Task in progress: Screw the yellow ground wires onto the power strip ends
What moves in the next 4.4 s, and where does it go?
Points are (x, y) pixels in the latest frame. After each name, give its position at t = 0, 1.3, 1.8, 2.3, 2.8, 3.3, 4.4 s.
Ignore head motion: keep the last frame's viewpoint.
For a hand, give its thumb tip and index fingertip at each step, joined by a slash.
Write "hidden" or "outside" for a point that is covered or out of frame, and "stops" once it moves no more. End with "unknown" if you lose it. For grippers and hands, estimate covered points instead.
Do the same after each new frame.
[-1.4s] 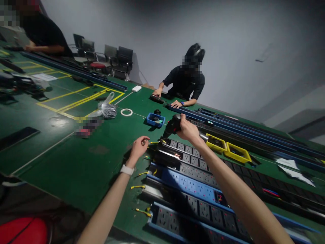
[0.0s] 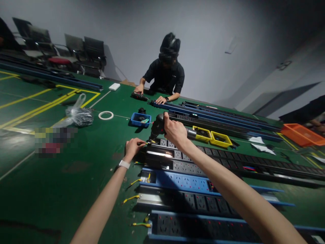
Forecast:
black cordless screwdriver: (164, 125) (164, 124) (163, 124) (159, 123) (157, 123) (158, 123) (160, 123)
right hand: (168, 130)/(165, 113) (169, 128)/(166, 111) (168, 127)/(165, 110) (164, 125)/(159, 108) (162, 122)/(157, 109) (164, 124)/(159, 108) (167, 125)/(162, 110)

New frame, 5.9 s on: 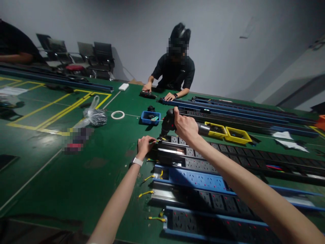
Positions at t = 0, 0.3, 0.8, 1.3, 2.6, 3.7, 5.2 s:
black cordless screwdriver: (173, 121) (172, 122) (169, 120) (166, 119) (168, 119) (167, 119) (163, 119)
right hand: (179, 125)/(175, 105) (179, 125)/(174, 106) (177, 122)/(169, 104) (173, 118)/(165, 106) (175, 119)/(168, 102) (173, 120)/(166, 105) (169, 118)/(161, 107)

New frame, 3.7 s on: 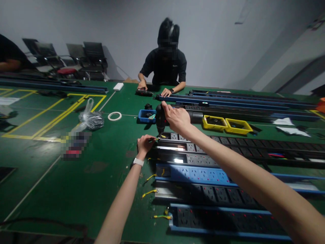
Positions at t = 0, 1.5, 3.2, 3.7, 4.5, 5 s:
left hand: (155, 140)/(155, 139) (155, 140)/(155, 139) (166, 109)/(163, 107) (162, 110)/(159, 107) (165, 110)/(161, 107) (161, 111)/(159, 110)
right hand: (170, 116)/(162, 102) (166, 115)/(157, 104) (168, 132)/(165, 104) (182, 100)/(175, 101) (197, 128)/(191, 126) (206, 127)/(189, 125)

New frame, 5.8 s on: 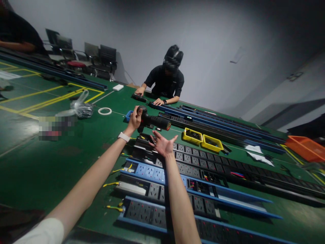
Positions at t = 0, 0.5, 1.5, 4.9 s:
left hand: (141, 109)/(143, 110) (138, 110)/(141, 110) (148, 109)/(149, 110) (140, 107)/(145, 108)

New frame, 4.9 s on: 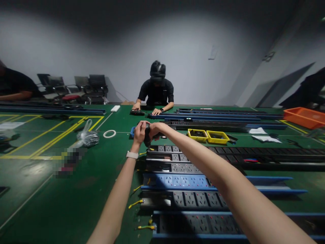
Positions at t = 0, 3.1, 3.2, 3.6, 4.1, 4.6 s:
left hand: (145, 122)/(149, 122) (68, 205)/(68, 215) (57, 211)/(70, 209) (128, 148)/(131, 152) (139, 155)/(140, 155) (139, 155)/(139, 155)
right hand: (148, 141)/(151, 140) (158, 126)/(157, 125) (158, 126)/(158, 125) (158, 125)/(157, 125) (156, 126)/(155, 124) (158, 127)/(157, 126)

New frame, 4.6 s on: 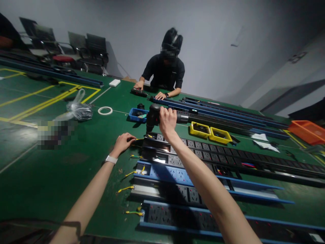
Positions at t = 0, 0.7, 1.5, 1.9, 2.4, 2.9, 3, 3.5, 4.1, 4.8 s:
black cordless screwdriver: (159, 115) (152, 112) (150, 113) (152, 111) (154, 113) (157, 113) (157, 115) (151, 114) (141, 113) (142, 113)
right hand: (163, 113)/(162, 111) (156, 110)/(154, 109) (154, 110)/(152, 108) (155, 110)/(153, 109) (158, 110)/(157, 110) (160, 111)/(159, 111) (160, 112)/(159, 112) (154, 112)/(153, 112) (142, 111)/(141, 110) (144, 112)/(144, 111)

